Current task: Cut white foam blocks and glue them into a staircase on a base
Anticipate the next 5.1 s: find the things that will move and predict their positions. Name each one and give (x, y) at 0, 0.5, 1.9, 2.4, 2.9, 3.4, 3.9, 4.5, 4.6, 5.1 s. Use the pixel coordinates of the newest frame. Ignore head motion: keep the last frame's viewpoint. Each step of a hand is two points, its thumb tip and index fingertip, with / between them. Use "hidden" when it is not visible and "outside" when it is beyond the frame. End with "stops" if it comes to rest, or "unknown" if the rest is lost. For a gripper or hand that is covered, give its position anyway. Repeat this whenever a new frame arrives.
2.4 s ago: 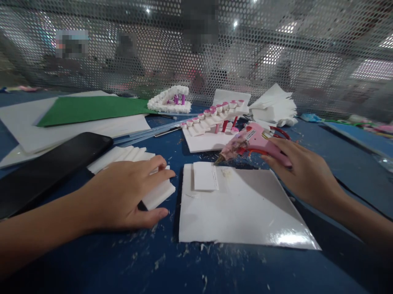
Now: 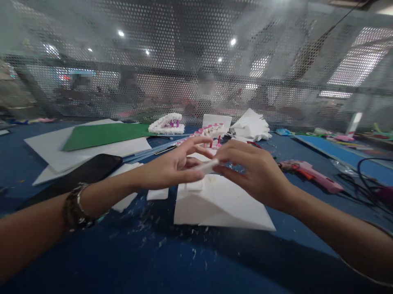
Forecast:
small white foam block: (207, 167) (213, 164) (209, 177) stops
left hand: (204, 175)/(213, 142) (208, 164)/(202, 176) (199, 194)/(198, 171) stops
right hand: (216, 167)/(215, 171) (219, 165)/(215, 143) (212, 190)/(206, 183) (210, 191)/(204, 184) stops

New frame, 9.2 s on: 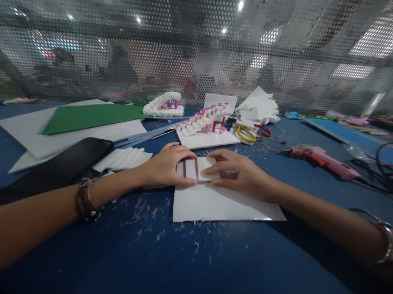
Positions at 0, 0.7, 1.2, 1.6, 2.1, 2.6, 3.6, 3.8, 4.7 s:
white foam base board: (223, 194) (223, 194) (223, 194) (223, 194) (223, 194) (223, 194) (223, 194) (223, 194) (237, 186)
left hand: (196, 182)/(196, 162) (197, 181)/(196, 160) (197, 182)/(197, 160) (199, 184)/(202, 155) (198, 184)/(201, 156) (199, 183)/(201, 155) stops
right hand: (212, 183)/(203, 176) (212, 181)/(202, 171) (212, 182)/(202, 168) (212, 181)/(201, 174) (211, 182)/(201, 175) (211, 183)/(200, 174) (211, 182)/(199, 163) (213, 185)/(200, 154) (235, 172)/(221, 152)

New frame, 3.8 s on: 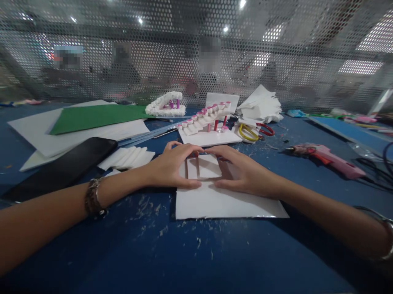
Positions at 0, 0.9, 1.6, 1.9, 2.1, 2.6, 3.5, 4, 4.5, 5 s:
white foam base board: (227, 193) (242, 186) (231, 198) stops
left hand: (199, 182)/(202, 155) (201, 173)/(199, 154) (208, 185)/(208, 158) (210, 185)/(209, 157) (211, 185)/(209, 158) (209, 184)/(208, 160) (203, 184)/(203, 152) (201, 185)/(203, 155) (202, 187)/(203, 156) (199, 186)/(199, 156)
right hand: (214, 183)/(202, 152) (236, 170)/(223, 150) (221, 183)/(215, 168) (221, 183)/(215, 167) (222, 182)/(214, 167) (221, 182)/(216, 167) (221, 183)/(216, 169) (222, 181)/(216, 168) stops

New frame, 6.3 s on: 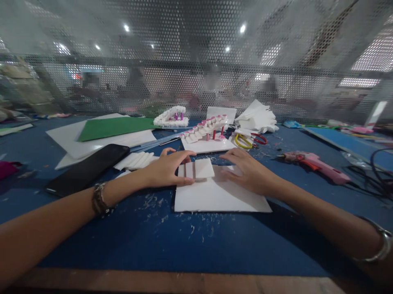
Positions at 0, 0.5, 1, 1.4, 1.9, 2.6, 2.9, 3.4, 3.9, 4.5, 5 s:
white foam base board: (220, 189) (220, 189) (220, 189) (220, 189) (220, 189) (223, 175) (221, 173) (222, 170) (221, 179) (217, 185) (220, 181)
small white foam block: (204, 168) (205, 171) (206, 172) (205, 172) (205, 173) (207, 161) (206, 160) (208, 158) (207, 163) (203, 168) (206, 165)
left hand: (196, 182)/(195, 158) (200, 185)/(199, 159) (201, 185)/(199, 159) (201, 186)/(201, 160) (201, 184)/(201, 158) (189, 161)/(182, 149) (187, 186)/(183, 174) (186, 178)/(188, 173) (185, 177)/(180, 177) (178, 173)/(173, 179) (166, 165)/(171, 163)
right hand: (222, 171)/(218, 161) (286, 157)/(299, 167) (219, 189)/(209, 164) (202, 184)/(195, 165) (202, 184)/(194, 163) (249, 185)/(241, 168) (246, 184)/(241, 169) (251, 183)/(245, 171) (253, 193)/(245, 181) (251, 182)/(247, 187) unknown

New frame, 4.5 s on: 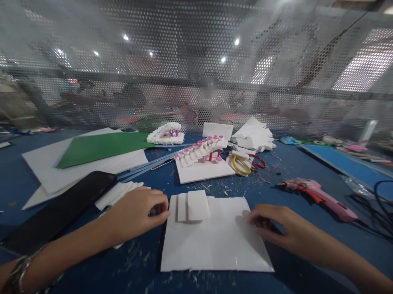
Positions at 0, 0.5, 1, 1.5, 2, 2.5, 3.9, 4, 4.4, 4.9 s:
pink hot glue gun: (312, 189) (312, 189) (312, 189) (309, 170) (253, 169) (243, 180) (242, 173) stops
left hand: (169, 213)/(163, 219) (155, 209)/(162, 200) (176, 194)/(174, 183) (168, 217)/(176, 190) (177, 226)/(180, 187) (199, 223)/(196, 190) (201, 223)/(200, 191) stops

